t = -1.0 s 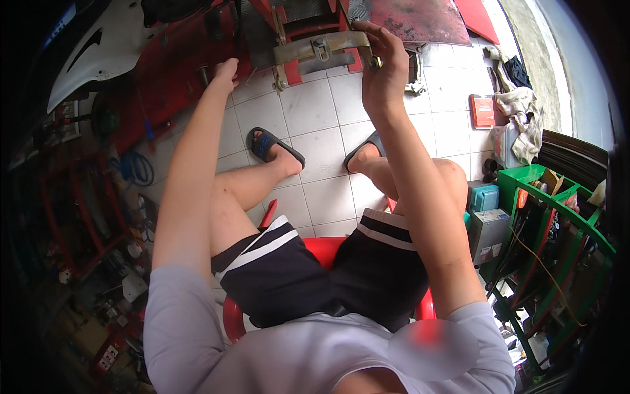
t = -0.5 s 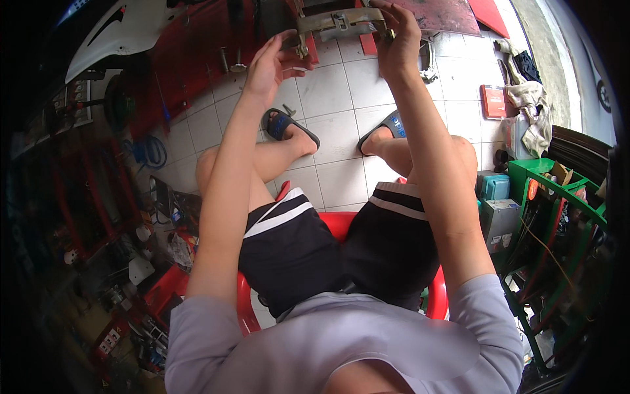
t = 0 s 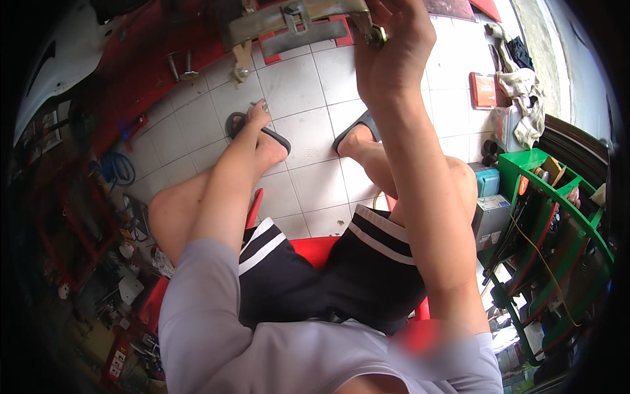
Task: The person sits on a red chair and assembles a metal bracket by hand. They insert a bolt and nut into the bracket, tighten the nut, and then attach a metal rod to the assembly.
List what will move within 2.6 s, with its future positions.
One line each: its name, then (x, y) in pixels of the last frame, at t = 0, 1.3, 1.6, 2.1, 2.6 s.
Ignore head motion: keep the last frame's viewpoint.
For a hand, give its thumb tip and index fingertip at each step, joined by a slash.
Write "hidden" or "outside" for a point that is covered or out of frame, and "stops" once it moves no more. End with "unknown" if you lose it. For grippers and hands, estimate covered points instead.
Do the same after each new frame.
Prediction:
metal bracket: (297, 16) (309, 14) (310, 15) (315, 17) (319, 12)
left hand: (267, 110)/(265, 98) (209, 119)/(220, 102) (213, 176)/(210, 149) (264, 35)/(264, 15) (254, 18)/(270, 19)
right hand: outside outside outside (406, 3)/outside (282, 75)/(282, 65)

